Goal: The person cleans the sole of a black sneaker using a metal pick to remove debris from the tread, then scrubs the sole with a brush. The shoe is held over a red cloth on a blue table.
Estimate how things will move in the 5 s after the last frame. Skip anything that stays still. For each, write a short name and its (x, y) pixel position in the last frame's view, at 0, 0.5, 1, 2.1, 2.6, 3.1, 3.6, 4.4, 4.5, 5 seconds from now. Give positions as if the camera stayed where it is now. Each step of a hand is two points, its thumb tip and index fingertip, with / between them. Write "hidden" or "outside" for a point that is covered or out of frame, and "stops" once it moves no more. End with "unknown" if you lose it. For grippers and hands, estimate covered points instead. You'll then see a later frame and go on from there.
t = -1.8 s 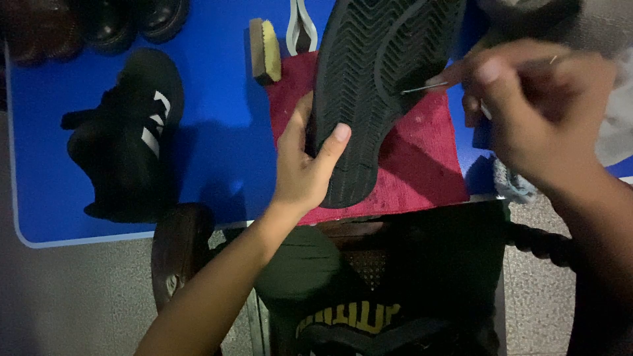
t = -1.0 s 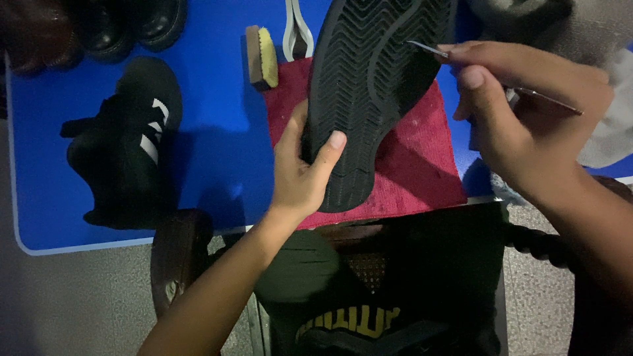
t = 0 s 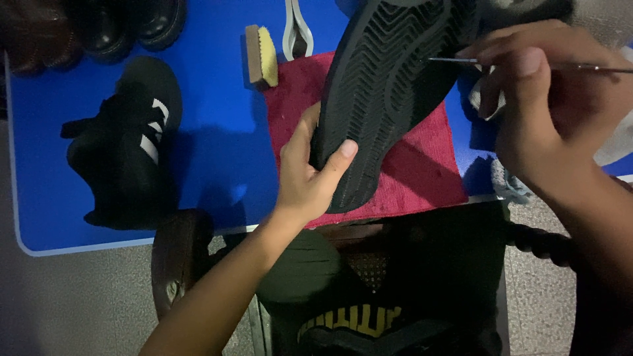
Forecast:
black sneaker with herringbone sole: (384, 87) (379, 87) (379, 86) (380, 86) (374, 84) (372, 83) (370, 84) (386, 88) (387, 88) (398, 91)
thin metal pick: (531, 65) (521, 76) (535, 59) (514, 49) (415, 170) (444, 155) (491, 95) (486, 97) (486, 98) (486, 114)
left hand: (350, 144)/(333, 102) (347, 142)/(331, 102) (347, 139)/(331, 99) (347, 140)/(331, 98) (340, 137)/(324, 98) (341, 134)/(323, 96) (340, 136)/(323, 98) (352, 145)/(334, 101) (352, 146)/(335, 103) (364, 147)/(346, 106)
right hand: (530, 56)/(505, 49) (498, 62)/(471, 60) (526, 59)/(496, 52) (535, 33)/(499, 44) (386, 176)/(380, 159) (412, 155)/(411, 144) (462, 92)/(465, 76) (457, 88)/(450, 80) (454, 93)/(451, 80) (452, 92)/(460, 83)

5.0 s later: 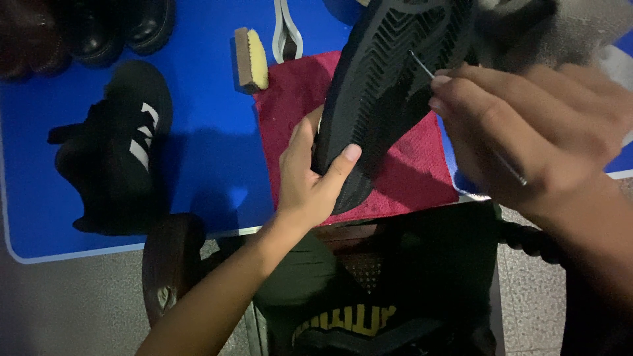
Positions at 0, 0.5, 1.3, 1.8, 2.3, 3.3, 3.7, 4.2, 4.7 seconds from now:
black sneaker with herringbone sole: (385, 93) (363, 88) (340, 85) (322, 82) (335, 85) (340, 86) (345, 87) (352, 87) (336, 86)
thin metal pick: (468, 117) (471, 108) (364, 185) (473, 82) (478, 71) (498, 91) (492, 79) (473, 98) (515, 66)
left hand: (352, 149)/(334, 109) (335, 142)/(319, 105) (316, 130)/(304, 100) (304, 121)/(301, 99) (314, 128)/(308, 101) (319, 132)/(305, 105) (321, 136)/(310, 102) (329, 137)/(315, 104) (315, 130)/(304, 101)
right hand: (435, 95)/(442, 86) (445, 99)/(443, 81) (363, 188)/(343, 175) (441, 86)/(446, 62) (442, 69)/(439, 57) (460, 67)/(470, 64) (449, 67)/(450, 63) (445, 73)/(459, 66) (485, 52)/(487, 32)

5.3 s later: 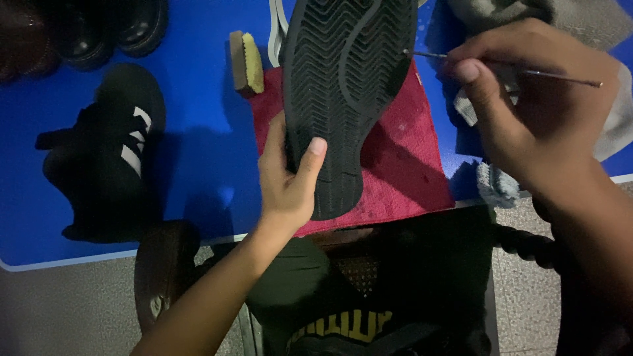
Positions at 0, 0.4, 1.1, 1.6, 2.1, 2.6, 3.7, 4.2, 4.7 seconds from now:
black sneaker with herringbone sole: (342, 93) (346, 94) (373, 98) (367, 97) (333, 91) (330, 90) (350, 85) (353, 85) (366, 94)
thin metal pick: (500, 68) (518, 60) (544, 45) (543, 36) (454, 76) (473, 76) (511, 89) (491, 102) (487, 115)
left hand: (317, 142)/(307, 111) (322, 146)/(309, 113) (343, 156)/(326, 114) (342, 158)/(321, 115) (314, 143)/(298, 109) (308, 139)/(300, 106) (316, 144)/(313, 112) (319, 148)/(314, 116) (331, 161)/(325, 137)
right hand: (455, 64)/(454, 59) (472, 53)/(467, 55) (494, 44)/(469, 60) (488, 52)/(466, 57) (438, 76)/(415, 62) (465, 66)/(430, 51) (470, 72)/(472, 65) (450, 78)/(461, 76) (451, 87)/(460, 80)

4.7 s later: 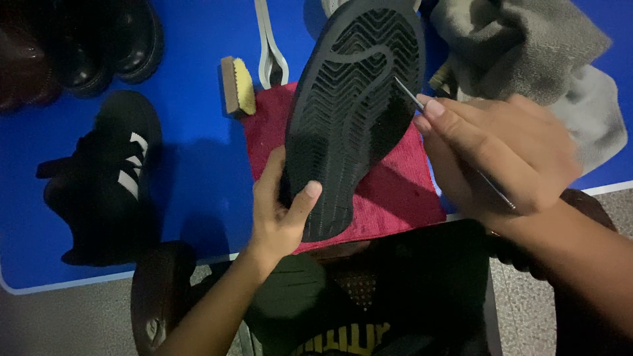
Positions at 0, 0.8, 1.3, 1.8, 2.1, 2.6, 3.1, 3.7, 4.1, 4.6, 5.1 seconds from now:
black sneaker with herringbone sole: (346, 119) (353, 117) (315, 112) (322, 112) (321, 113) (324, 114) (332, 115) (334, 116) (347, 118) (353, 121) (355, 120)
thin metal pick: (455, 142) (480, 131) (516, 72) (467, 109) (469, 97) (381, 193) (390, 197) (420, 139) (417, 142) (432, 138) (427, 142)
left hand: (314, 185)/(310, 160) (320, 177)/(311, 140) (290, 165)/(289, 135) (293, 167)/(294, 145) (291, 167)/(293, 141) (294, 170)/(296, 149) (302, 175)/(296, 141) (303, 172)/(299, 137) (312, 177)/(303, 138) (316, 181)/(305, 139) (319, 179)/(308, 139)
right hand: (420, 116)/(427, 110) (427, 104)/(432, 101) (463, 67)/(456, 59) (424, 98)/(425, 90) (428, 83)/(435, 78) (347, 202)/(341, 191) (357, 199)/(349, 194) (396, 137)/(387, 117) (394, 144)/(388, 118) (406, 132)/(404, 111) (401, 139)/(392, 127)

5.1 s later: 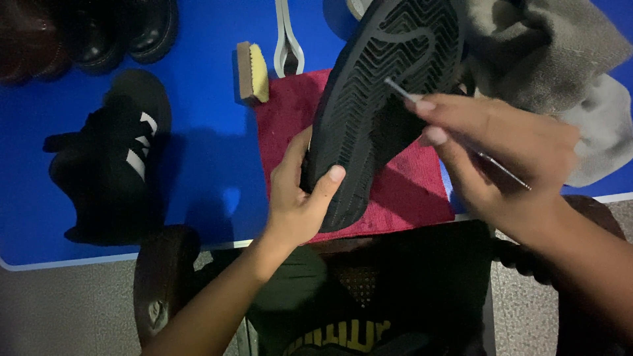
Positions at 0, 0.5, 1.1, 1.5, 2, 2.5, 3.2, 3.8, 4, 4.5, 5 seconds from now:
black sneaker with herringbone sole: (377, 111) (356, 101) (356, 100) (365, 105) (362, 103) (348, 98) (349, 98) (351, 97) (349, 99) (355, 101) (359, 105)
thin metal pick: (458, 133) (494, 116) (490, 106) (484, 126) (560, 83) (515, 93) (479, 107) (496, 103) (481, 112) (481, 124) (452, 144)
left hand: (337, 168)/(327, 128) (321, 155)/(316, 119) (321, 158)/(316, 121) (335, 171)/(318, 130) (327, 166)/(317, 128) (319, 159)/(313, 126) (320, 158)/(314, 124) (322, 158)/(314, 125) (322, 159)/(313, 125) (326, 163)/(315, 129) (330, 168)/(314, 133)
right hand: (430, 129)/(422, 116) (452, 109)/(453, 91) (456, 95)/(454, 82) (451, 106)/(454, 100) (529, 58)/(513, 57) (499, 81)/(468, 67) (458, 100)/(448, 80) (481, 90)/(450, 78) (458, 106)/(443, 91) (460, 110)/(441, 93) (431, 133)/(433, 121)

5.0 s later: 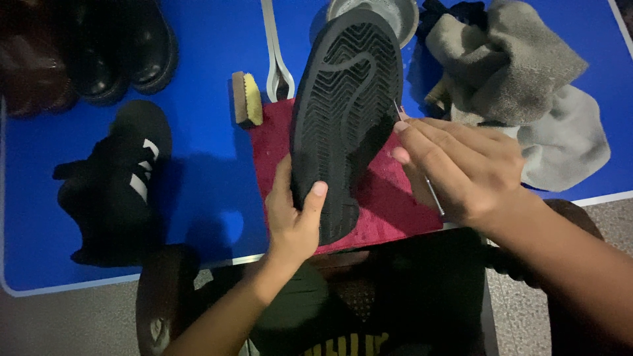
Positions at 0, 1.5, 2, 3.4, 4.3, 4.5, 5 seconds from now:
black sneaker with herringbone sole: (342, 126) (346, 127) (344, 127) (329, 123) stops
thin metal pick: (418, 157) (474, 97) (464, 111) (461, 113) (476, 105) (467, 105) (464, 103)
right hand: (399, 149)/(401, 138) (473, 87)/(438, 87) (453, 97)/(426, 98) (445, 98)/(417, 103) (462, 91)/(432, 111) (452, 92)/(425, 98) (452, 95)/(423, 92)

